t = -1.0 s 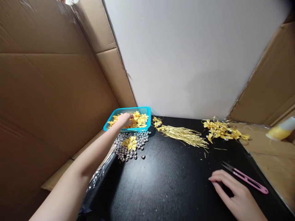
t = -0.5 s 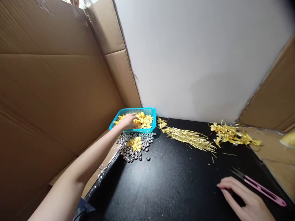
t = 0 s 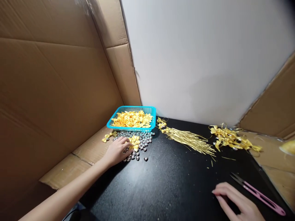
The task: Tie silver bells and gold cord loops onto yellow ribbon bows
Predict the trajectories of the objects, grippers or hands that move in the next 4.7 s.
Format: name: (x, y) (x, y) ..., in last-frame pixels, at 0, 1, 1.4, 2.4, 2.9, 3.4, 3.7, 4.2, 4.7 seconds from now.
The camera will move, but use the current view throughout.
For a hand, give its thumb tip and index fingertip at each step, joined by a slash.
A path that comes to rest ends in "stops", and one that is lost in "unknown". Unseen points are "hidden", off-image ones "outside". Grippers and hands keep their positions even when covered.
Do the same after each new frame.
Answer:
yellow ribbon bow: (132, 147) (166, 168) (193, 166) (193, 172) (194, 177) (195, 186) (195, 184) (195, 182) (194, 181)
left hand: (133, 149)/(133, 148) (167, 167)/(163, 167) (196, 173)/(191, 170) (191, 167)/(183, 175) (193, 172)/(189, 178) (195, 179)/(189, 186) (196, 179)/(190, 184) (196, 178)/(189, 184) (195, 175)/(188, 183)
right hand: (218, 198)/(217, 198) (176, 161)/(177, 164) (197, 165)/(195, 178) (198, 168)/(199, 179) (196, 170)/(198, 181) (192, 176)/(199, 191) (194, 174)/(194, 190) (195, 173)/(195, 189) (195, 171)/(198, 187)

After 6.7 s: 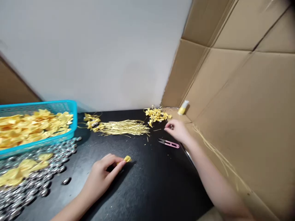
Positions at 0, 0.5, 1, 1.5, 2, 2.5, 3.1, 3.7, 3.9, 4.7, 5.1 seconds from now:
yellow ribbon bow: (127, 160) (128, 158) (128, 160) (129, 160) (117, 151) (119, 153) (118, 157) (124, 155) (125, 156) (123, 158) (121, 157)
needle with gold thread: hidden hidden hidden (203, 136) (160, 165) (153, 163) (151, 164) (154, 163) (154, 164) (156, 163) (155, 162)
left hand: (126, 163)/(126, 165) (128, 163)/(127, 165) (128, 165)/(128, 167) (128, 165)/(128, 167) (116, 150)/(118, 152) (120, 154)/(116, 156) (119, 154)/(113, 159) (121, 152)/(126, 145) (121, 156)/(123, 157) (127, 160)/(127, 163) (124, 158)/(117, 161)
right hand: (166, 129)/(166, 129) (186, 124)/(186, 120) (180, 126)/(179, 121) (181, 110)/(181, 113) (121, 156)/(125, 160) (127, 154)/(126, 160) (123, 159)/(123, 164) (132, 152)/(131, 157) (128, 154)/(127, 153) (126, 156)/(124, 160) (129, 159)/(126, 164)

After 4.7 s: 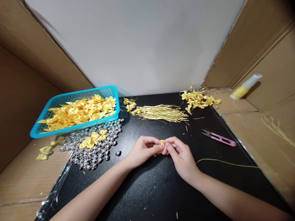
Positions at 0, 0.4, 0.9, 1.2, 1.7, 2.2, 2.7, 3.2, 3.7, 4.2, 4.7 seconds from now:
yellow ribbon bow: (162, 144) (161, 143) (161, 145) (162, 145) (163, 149) (160, 146) (159, 146) (160, 146) (160, 146) (160, 147) (162, 150)
left hand: (166, 147)/(165, 150) (163, 145)/(156, 146) (163, 149)/(158, 152) (165, 150)/(157, 151) (164, 151)/(163, 144) (161, 149)/(162, 140) (160, 151)/(161, 140) (160, 150)/(161, 140) (160, 149)/(161, 140) (161, 150)/(163, 142) (163, 152)/(165, 144)
right hand: (165, 143)/(163, 146) (170, 148)/(166, 152) (168, 144)/(165, 148) (170, 144)/(167, 148) (168, 146)/(166, 150) (168, 148)/(166, 152) (167, 148)/(165, 153) (167, 149)/(165, 153) (167, 149)/(165, 153) stops

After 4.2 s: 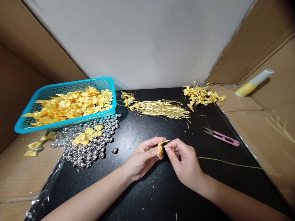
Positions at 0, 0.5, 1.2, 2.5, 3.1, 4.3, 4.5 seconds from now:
yellow ribbon bow: (161, 147) (162, 150) (162, 148) (168, 149) (167, 151) (164, 152) (164, 152)
needle with gold thread: (207, 158) (206, 160) (210, 161) (191, 160) (257, 57) (213, 166) (208, 179)
left hand: (162, 150)/(163, 140) (164, 152)/(166, 143) (164, 149)/(166, 141) (169, 150)/(171, 145) (168, 152)/(173, 147) (127, 157)/(128, 144) (112, 155)/(115, 155)
right hand: (167, 149)/(165, 153) (167, 150)/(165, 155) (169, 145)/(165, 142) (166, 123)/(167, 122) unknown

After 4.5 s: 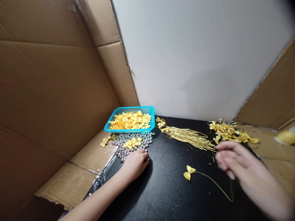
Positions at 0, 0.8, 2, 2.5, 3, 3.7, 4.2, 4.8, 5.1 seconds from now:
yellow ribbon bow: (189, 173) (189, 173) (189, 173) (191, 171) (188, 155) (203, 171) (180, 136) (191, 157) (202, 165)
needle with gold thread: (226, 194) (193, 147) (197, 145) (200, 117) (192, 95) (211, 93) (199, 40) (193, 94) (221, 78)
small silver bell: hidden (187, 138) (193, 138) (207, 95) (193, 155) (208, 170) hidden hidden hidden
left hand: (146, 162)/(147, 162) (190, 141)/(188, 138) (194, 133)/(191, 137) (213, 53)/(203, 62) (202, 21)/(194, 35) outside/(225, 7) outside outside/(205, 7) outside/(250, 13)
right hand: (217, 152)/(214, 152) (193, 146)/(201, 151) (194, 146)/(201, 146) (240, 123)/(236, 123) (233, 101)/(226, 101) (221, 1)/(210, 26) (182, 100)/(174, 108) (202, 132)/(194, 115) (252, 7)/(224, 34)

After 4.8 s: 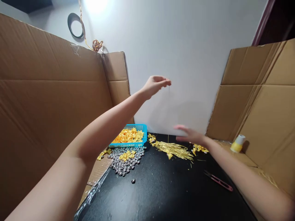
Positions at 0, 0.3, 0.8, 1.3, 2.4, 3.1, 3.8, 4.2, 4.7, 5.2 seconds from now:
yellow ribbon bow: (170, 155) (176, 158) (189, 164) (182, 180) (174, 168) (178, 173) (176, 176) (175, 168) (169, 177) (175, 186)
needle with gold thread: (169, 117) (178, 110) (188, 120) (192, 133) (207, 163) (207, 155) (197, 180) (189, 174) (195, 166) (194, 171)
small silver bell: hidden hidden (188, 165) (185, 177) hidden (177, 173) (177, 175) (176, 168) hidden hidden
left hand: (170, 81)/(169, 84) (184, 88)/(183, 90) (176, 139)/(176, 147) (182, 169)/(190, 169) (171, 170)/(173, 165) (176, 169)/(174, 170) (173, 173)/(174, 173) (175, 167)/(176, 164) (174, 169)/(175, 172) (179, 174)/(181, 177)
right hand: (175, 138)/(172, 129) (181, 90)/(178, 93) (185, 86)/(184, 88) (193, 101)/(191, 102) (234, 144)/(236, 142) (227, 137)/(228, 136) (183, 173)/(182, 178) (193, 167)/(192, 169) (219, 159)/(219, 159) (179, 185)/(177, 184)

